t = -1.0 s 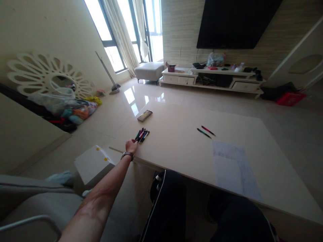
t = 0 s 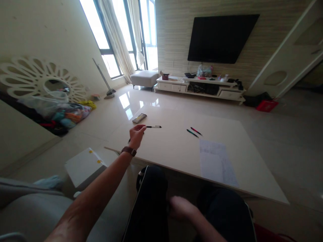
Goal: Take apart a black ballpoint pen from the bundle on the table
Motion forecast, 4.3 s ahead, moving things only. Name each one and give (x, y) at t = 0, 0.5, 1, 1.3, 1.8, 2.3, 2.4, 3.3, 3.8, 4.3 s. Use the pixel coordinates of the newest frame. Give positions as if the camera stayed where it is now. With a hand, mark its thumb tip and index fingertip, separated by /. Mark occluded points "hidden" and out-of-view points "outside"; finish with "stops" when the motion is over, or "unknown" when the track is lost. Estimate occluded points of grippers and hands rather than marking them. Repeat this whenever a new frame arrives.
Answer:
black and white ballpoint pen barrel: (153, 126) (183, 138) (182, 139) (182, 139) (181, 139) (180, 138) (180, 138) stops
black pen grip sleeve: (149, 126) (168, 133) (184, 139) (184, 139) (183, 139) (183, 138) (182, 138) stops
left hand: (147, 126)/(146, 126) (186, 140)/(186, 133) (184, 140)/(183, 138) (182, 141)/(182, 142) (181, 140)/(181, 142) (180, 139)/(181, 141) (180, 140)/(180, 142) (180, 138)/(179, 141) stops
right hand: (165, 209)/(166, 205) (189, 136)/(186, 141) (184, 135)/(186, 143) (185, 139)/(185, 142) (184, 136)/(184, 142) (185, 135)/(185, 141) stops

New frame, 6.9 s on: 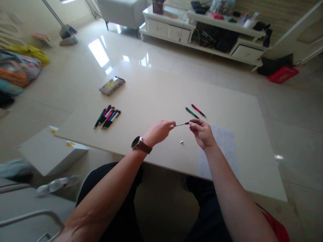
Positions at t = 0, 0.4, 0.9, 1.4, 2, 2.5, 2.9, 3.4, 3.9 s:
black and white ballpoint pen barrel: (172, 126) (169, 125) (167, 125) (165, 127) (165, 128) (165, 129) hidden hidden hidden
black pen grip sleeve: (188, 123) (196, 124) (197, 124) (194, 126) (192, 130) (192, 129) (187, 131) (192, 128) (180, 128)
thin ink refill: (180, 125) (182, 124) (179, 124) (176, 126) (180, 132) (178, 138) stops
left hand: (174, 128)/(176, 128) (170, 125)/(171, 126) (167, 124)/(168, 126) (166, 126)/(166, 128) (166, 128)/(166, 126) (166, 131)/(164, 130) (161, 135)/(159, 136) (161, 137)/(161, 137) (164, 134)/(165, 133)
right hand: (189, 124)/(190, 121) (200, 118)/(200, 121) (189, 123)/(191, 127) (188, 124)/(187, 127) (184, 133)/(184, 134) (187, 126)/(185, 132) (183, 132)/(181, 135) (185, 128)/(185, 129) (183, 129)/(185, 129)

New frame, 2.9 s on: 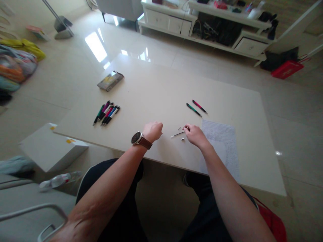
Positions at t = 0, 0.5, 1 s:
black pen grip sleeve: (188, 128) (193, 124) (181, 125)
left hand: (161, 132)/(159, 133) (161, 133)/(162, 134) (164, 131)/(166, 130)
right hand: (184, 128)/(182, 131) (186, 124)/(185, 125) (184, 125)/(185, 125)

